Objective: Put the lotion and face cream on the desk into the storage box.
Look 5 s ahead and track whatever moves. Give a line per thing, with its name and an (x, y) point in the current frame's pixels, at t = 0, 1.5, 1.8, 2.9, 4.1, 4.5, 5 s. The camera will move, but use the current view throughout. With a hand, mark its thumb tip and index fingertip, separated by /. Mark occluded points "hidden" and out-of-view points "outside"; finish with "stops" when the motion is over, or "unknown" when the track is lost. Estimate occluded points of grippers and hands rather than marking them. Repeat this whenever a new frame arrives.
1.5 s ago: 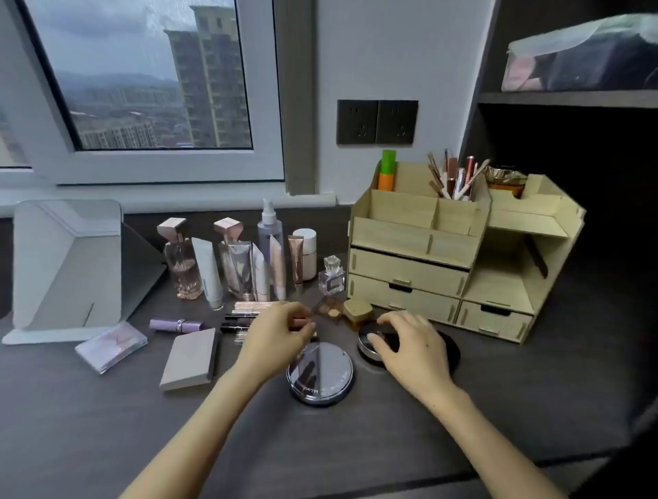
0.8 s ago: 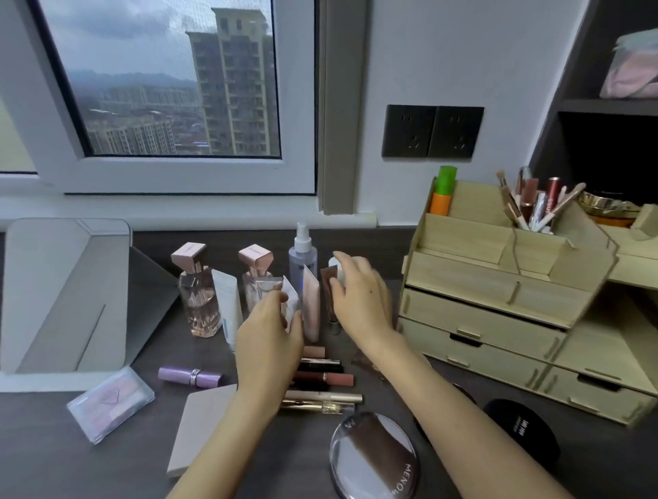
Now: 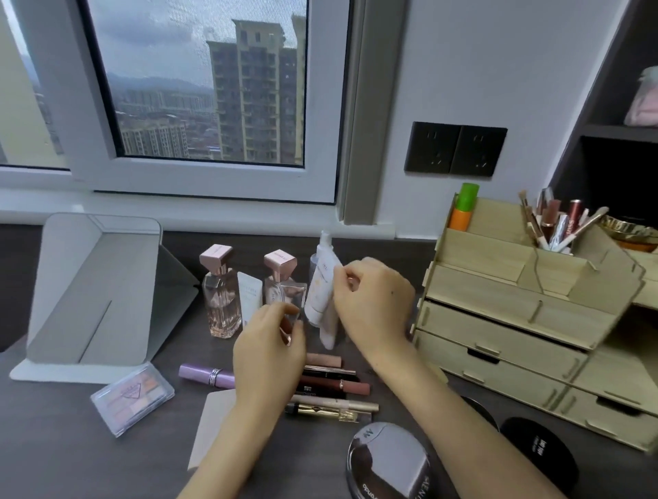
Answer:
short white sunscreen tube: (322, 286) (484, 220) (481, 218) (485, 212) stops
pale pink tube with white cap: (329, 324) (329, 324) (329, 324) (329, 324) (501, 196) (519, 214) (512, 219)
left hand: (295, 324)/(297, 313) (352, 275)/(357, 274) (351, 273)/(355, 271) (306, 294)/(311, 293) (388, 260)/(395, 261) (385, 269)/(394, 266) (389, 276)/(400, 273)
right hand: (347, 269)/(345, 294) (499, 200)/(502, 198) (494, 199)/(495, 200) (343, 281)/(349, 268) (521, 158)/(515, 162) (534, 182)/(532, 185) (523, 192)/(526, 192)

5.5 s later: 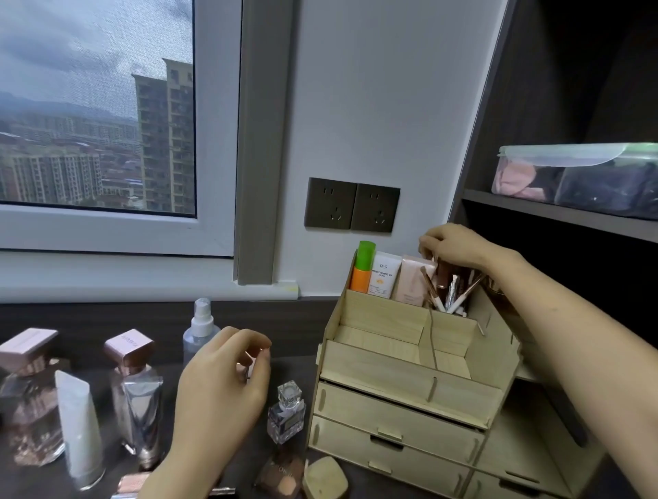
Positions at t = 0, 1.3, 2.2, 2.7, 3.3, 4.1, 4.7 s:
short white sunscreen tube: (383, 275) (383, 288) (383, 280) (384, 277) stops
shiny silver tube: (144, 420) (144, 420) (144, 420) (144, 420) (144, 420) (144, 420) (140, 433)
left hand: (264, 359)/(273, 356) (411, 260)/(410, 262) (405, 255)/(397, 248) (390, 245)/(394, 247) (389, 242)/(393, 232) (166, 309)/(187, 303) (147, 382)/(153, 382)
right hand: (421, 240)/(422, 259) (426, 251)/(426, 262) (426, 246)/(423, 249) (426, 249)/(424, 251) (413, 241)/(413, 232) (230, 365)/(238, 372) (247, 348)/(244, 361)

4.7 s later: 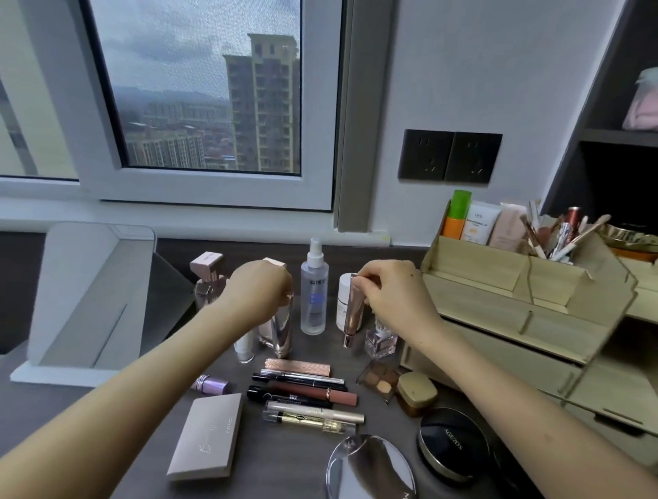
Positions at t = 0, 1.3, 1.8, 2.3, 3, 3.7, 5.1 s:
shiny silver tube: (280, 327) (485, 205) (475, 217) (479, 221) (485, 217) (476, 220) (477, 217)
slim rose-gold tube: (354, 310) (517, 207) (505, 216) (500, 224) stops
long white tube with blue label: (245, 340) (245, 340) (245, 340) (245, 340) hidden hidden (255, 304)
left hand: (282, 293)/(285, 295) (492, 164)/(489, 168) (481, 180)/(486, 182) (488, 194)/(487, 186) (443, 180)/(443, 170) (426, 184)/(430, 181) (233, 223)/(242, 217)
right hand: (356, 272)/(353, 283) (529, 172)/(521, 183) (509, 184)/(506, 189) (493, 196)/(502, 199) (501, 176)/(498, 166) (471, 188)/(476, 188) (270, 260)/(272, 274)

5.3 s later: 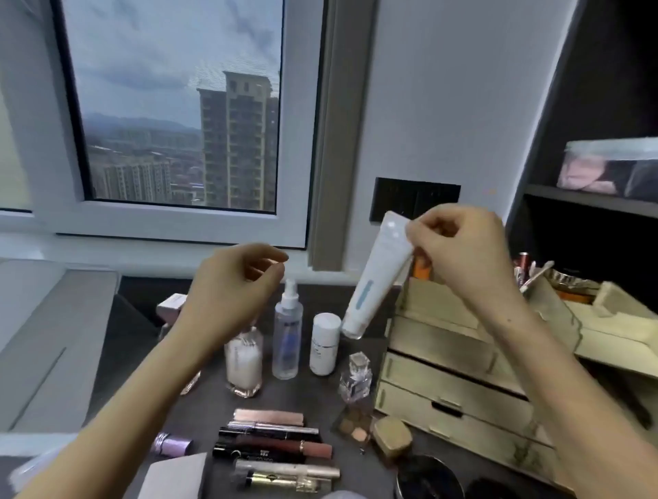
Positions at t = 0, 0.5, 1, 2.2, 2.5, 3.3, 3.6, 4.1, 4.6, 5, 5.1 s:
shiny silver tube: (443, 260) (443, 260) (443, 260) (443, 260) (443, 260) (443, 260) (444, 263) (464, 269) stops
slim rose-gold tube: (460, 267) (460, 267) (460, 267) (460, 267) (460, 265) (479, 272) stops
long white tube with blue label: (377, 275) (478, 240) (483, 256) (482, 263) stops
left hand: (281, 263)/(293, 258) (381, 252)/(390, 252) (379, 262)/(386, 265) (363, 262)/(370, 264) (356, 263)/(364, 266) (352, 265)/(359, 268) (347, 267)/(355, 270) (347, 269)/(352, 270) (321, 264)/(328, 268) (202, 281)/(210, 285) (186, 299)/(195, 301)
right hand: (409, 225)/(402, 239) (491, 207)/(488, 217) (489, 228)/(486, 233) (456, 239)/(458, 231) (457, 237)/(469, 240) (443, 235)/(463, 232) (437, 231)/(450, 235) (473, 230)/(476, 236) (428, 217)/(448, 228) (271, 343)/(273, 338) (268, 361)/(272, 356)

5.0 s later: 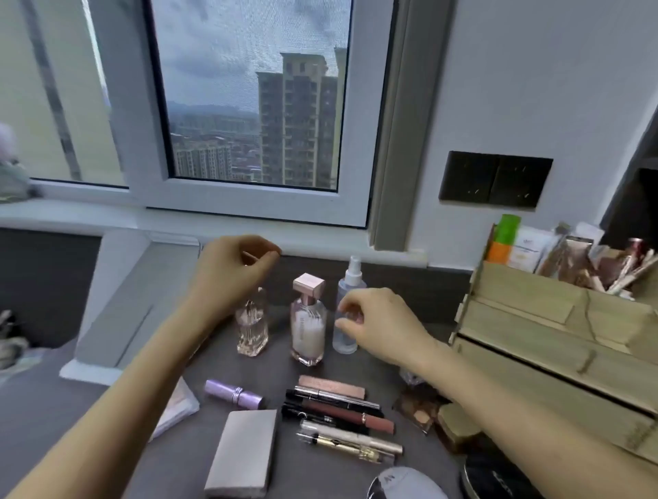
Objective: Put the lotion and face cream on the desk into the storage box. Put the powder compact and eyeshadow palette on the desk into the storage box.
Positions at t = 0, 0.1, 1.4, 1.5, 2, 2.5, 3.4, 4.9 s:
white cylindrical lotion bottle: (390, 320) (390, 320) (531, 217) (529, 226) (522, 248) stops
pale pink rectangular eyeshadow palette: (243, 452) (243, 452) hidden hidden hidden hidden (253, 444) outside
left hand: (275, 253)/(282, 256) (260, 269)/(268, 272) (386, 293)/(396, 297) (387, 292)/(396, 294) (400, 296)/(412, 299) (387, 293)/(394, 295) (275, 468)/(242, 406) (544, 327)/(535, 316)
right hand: (336, 317)/(337, 313) (331, 335)/(334, 331) (522, 215)/(529, 176) (519, 222)/(527, 183) (505, 240)/(522, 218) (496, 224)/(513, 227) (337, 419)/(340, 407) outside

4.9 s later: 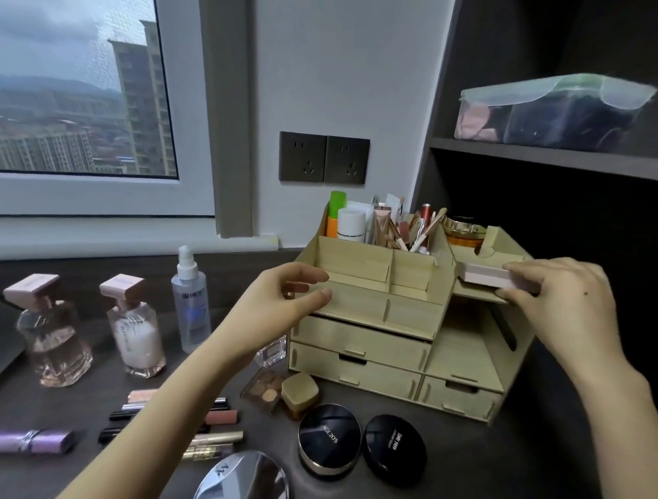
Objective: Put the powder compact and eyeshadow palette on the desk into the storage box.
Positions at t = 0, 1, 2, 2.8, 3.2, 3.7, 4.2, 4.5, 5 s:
small clear glass perfume bottle: (271, 350) (271, 350) (253, 347) (469, 205) (514, 217) (510, 214) (495, 234) stops
left hand: (336, 288)/(333, 279) (179, 377)/(199, 371) (209, 363)/(215, 345) (330, 273)/(335, 258) (342, 271)/(351, 262) (341, 268)/(349, 261) (339, 271)/(347, 263) (340, 274)/(348, 265) (336, 274)/(344, 267)
right hand: (507, 297)/(510, 269) (285, 396)/(283, 378) (257, 345)/(249, 333) (458, 208)/(475, 157) (507, 210)/(530, 182) (503, 198)/(523, 200) (489, 217)/(501, 204) (499, 248)/(496, 206) (497, 243)/(504, 195)

